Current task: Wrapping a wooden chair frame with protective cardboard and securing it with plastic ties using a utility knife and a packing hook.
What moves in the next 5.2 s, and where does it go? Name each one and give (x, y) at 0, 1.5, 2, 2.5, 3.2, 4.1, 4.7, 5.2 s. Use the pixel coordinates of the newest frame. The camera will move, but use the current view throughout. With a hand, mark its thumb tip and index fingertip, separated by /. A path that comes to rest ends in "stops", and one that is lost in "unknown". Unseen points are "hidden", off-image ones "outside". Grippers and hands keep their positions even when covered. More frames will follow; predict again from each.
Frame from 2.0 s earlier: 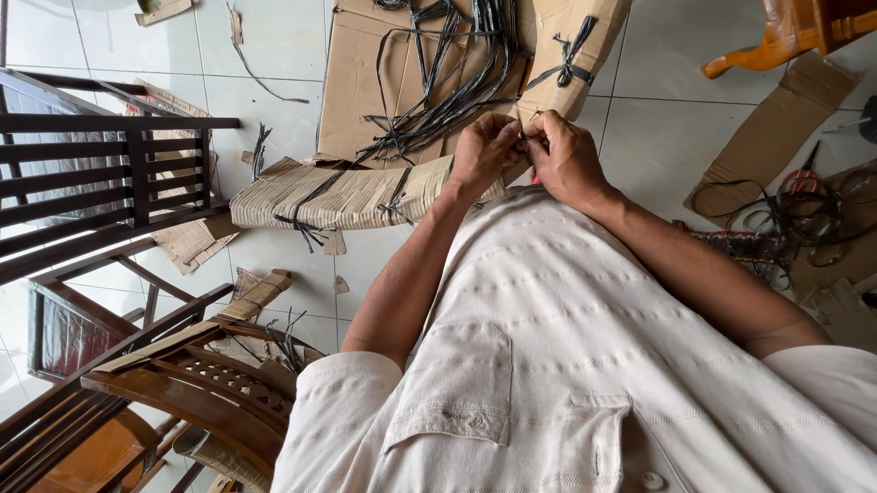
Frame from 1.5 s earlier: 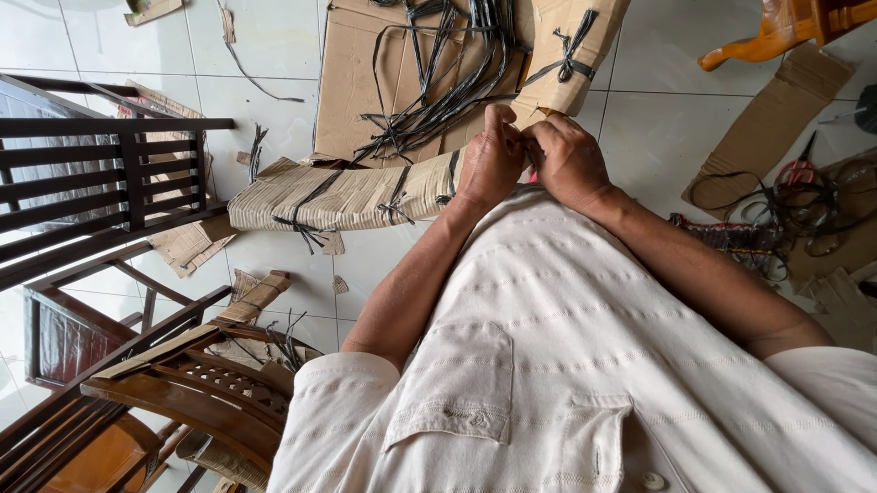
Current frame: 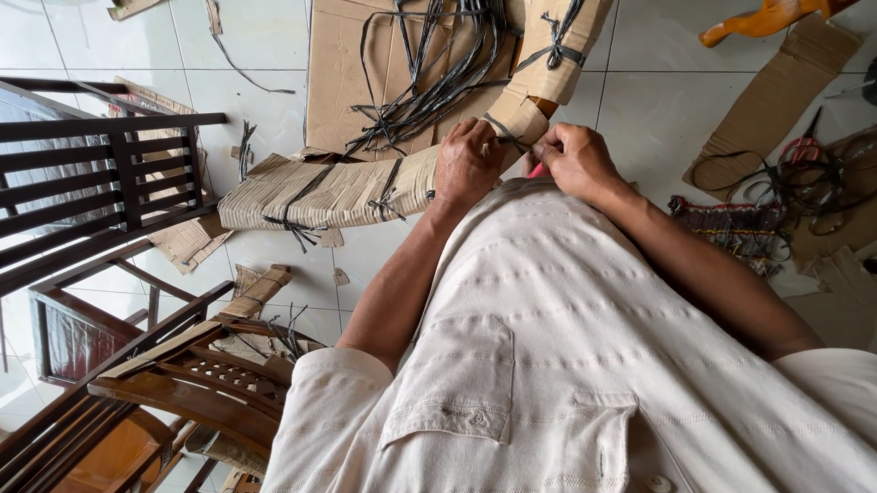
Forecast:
black plastic tie: hidden hidden (486, 6) outside outside outside outside (616, 60)
left hand: (496, 143)/(490, 147) (462, 109)/(466, 130) (461, 103)/(453, 121) (462, 113)/(454, 131) outside outside outside outside/(541, 6)
right hand: (537, 150)/(537, 152) outside (497, 21)/(488, 18) (416, 1)/(408, 5) outside outside outside outside

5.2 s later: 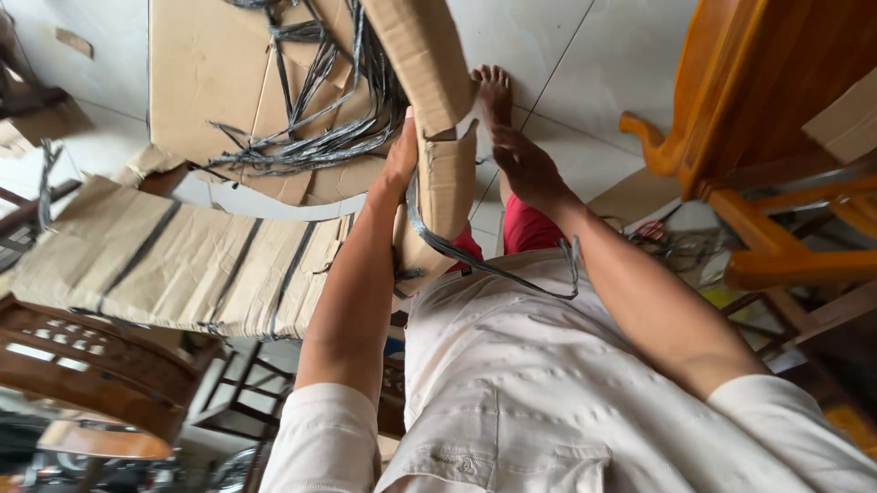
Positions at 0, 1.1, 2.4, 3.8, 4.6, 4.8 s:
black plastic tie: (459, 253) (413, 207) (423, 183) (430, 212) stops
left hand: (416, 106)/(428, 133) (422, 265)/(421, 221) (463, 217)/(460, 208) (408, 184)/(432, 204) (404, 186)/(426, 193) (404, 188)/(422, 192)
right hand: (493, 141)/(491, 131) (495, 149)/(499, 165) (456, 243)/(473, 233) (448, 239)/(429, 230) (446, 228)/(423, 224) (444, 227)/(427, 226)

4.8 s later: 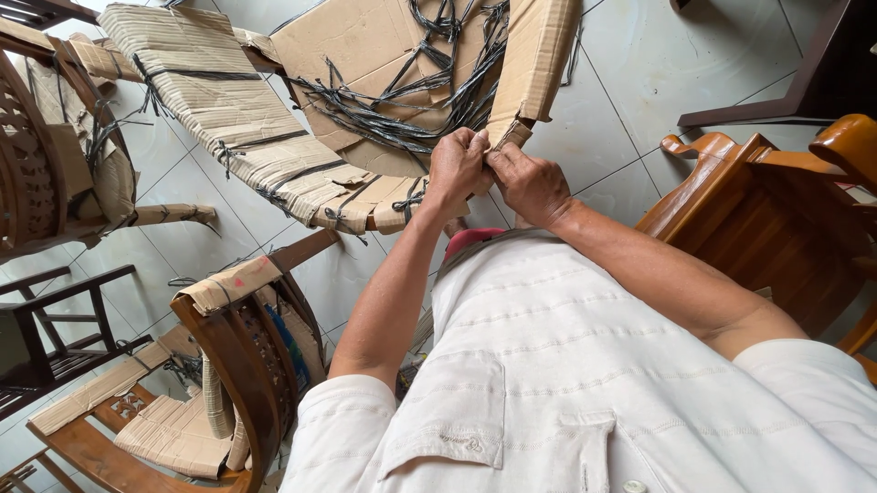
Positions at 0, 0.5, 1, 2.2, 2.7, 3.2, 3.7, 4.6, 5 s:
left hand: (486, 133)/(487, 150) (483, 141)/(475, 154) (488, 167)/(481, 177) (451, 127)/(454, 148) (427, 124)/(414, 141) (484, 140)/(495, 150) (497, 165)/(504, 161) (493, 176)/(497, 167) (486, 171)/(490, 164)
right hand: (492, 170)/(488, 159) (494, 175)/(493, 184) (497, 165)/(489, 173) (507, 172)/(507, 185) (515, 174)/(515, 189) (514, 177)/(518, 189) (504, 166)/(515, 174) (502, 184)/(499, 187) (502, 179)/(500, 183)

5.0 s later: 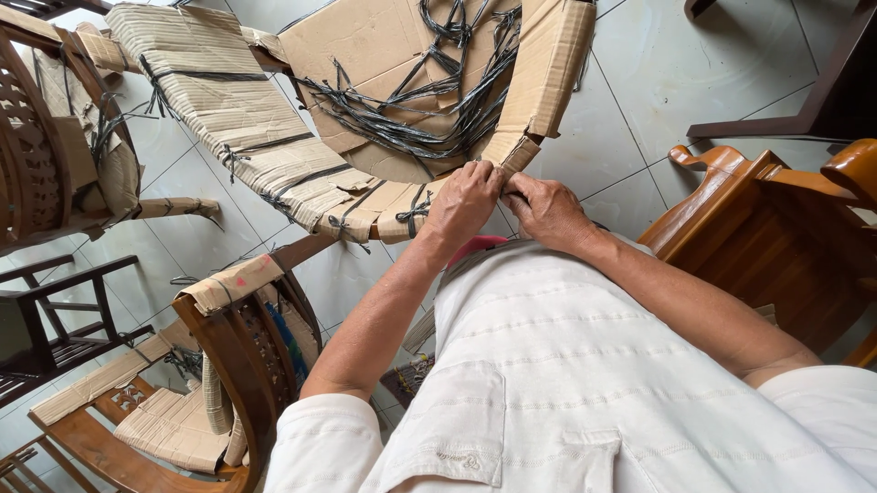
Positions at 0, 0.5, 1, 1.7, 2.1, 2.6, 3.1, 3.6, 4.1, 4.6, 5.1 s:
left hand: (491, 186)/(495, 179) (489, 180)/(486, 177) (490, 178)/(490, 176) (486, 181)/(488, 177) (485, 182)/(489, 183) (484, 182)/(489, 183) (484, 179)/(483, 180) (490, 191)/(479, 200) (497, 202)/(489, 214) (431, 175)/(426, 175) (427, 168)/(425, 181)
right hand: (506, 196)/(504, 200) (516, 176)/(512, 179) (502, 174)/(486, 173) (502, 176)/(495, 174) (503, 178)/(495, 178) (504, 179)/(487, 169) (502, 177)/(493, 176) (498, 171)/(498, 169) (494, 162)/(491, 164) (516, 162)/(507, 144) (472, 98)/(459, 91)

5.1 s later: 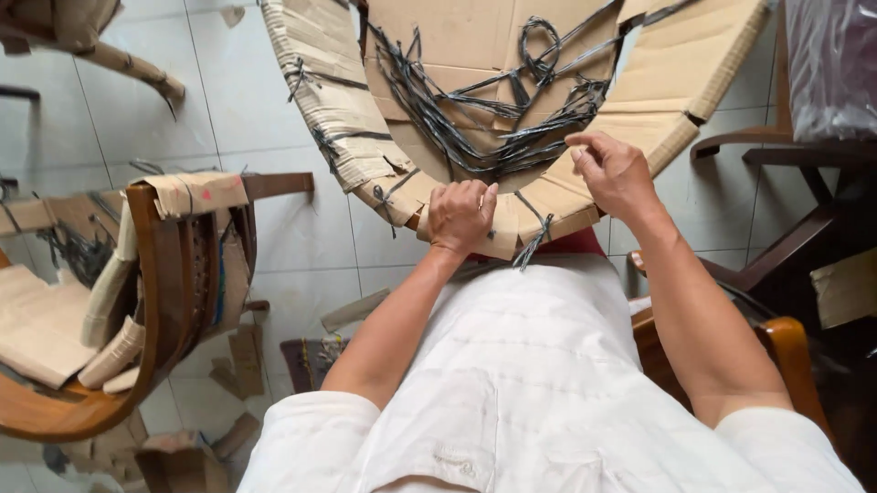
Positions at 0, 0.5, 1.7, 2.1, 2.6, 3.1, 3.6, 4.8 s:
black plastic tie: hidden (504, 140) (609, 59) (687, 161) (621, 211) (622, 213) (669, 92) (679, 150)
left hand: (497, 188)/(484, 197) (482, 188)/(467, 190) (479, 193)/(473, 197) (486, 187)/(481, 183) (618, 185)/(597, 155) (520, 238)/(488, 221) (617, 143)/(622, 132) (688, 80)/(644, 131)
right hand: (578, 153)/(568, 141) (502, 152)/(497, 147) (625, 52)/(616, 41) (698, 164)/(703, 144) (640, 217)/(631, 199) (668, 170)/(657, 174) (746, 60)/(735, 47) (663, 189)/(659, 174)

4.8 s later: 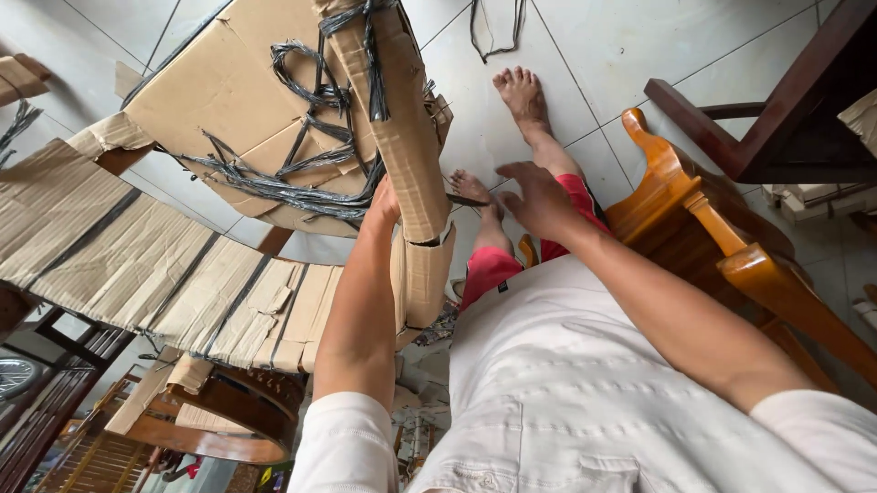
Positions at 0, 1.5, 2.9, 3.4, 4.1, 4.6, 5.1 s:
black plastic tie: (463, 200) (367, 318) (411, 298) (407, 287) (412, 312) (404, 309) (403, 309)
left hand: (408, 136)/(427, 174) (422, 354)/(425, 337) (396, 299)/(400, 288) (396, 287)/(400, 284) (419, 318)/(417, 309) (403, 297)/(407, 302) (392, 317)/(397, 323)
right hand: (506, 194)/(498, 169) (407, 313)/(418, 301) (397, 300)/(417, 299) (414, 323)/(438, 322) (411, 317)/(431, 316) (403, 327)/(397, 310) (419, 301)/(408, 295)

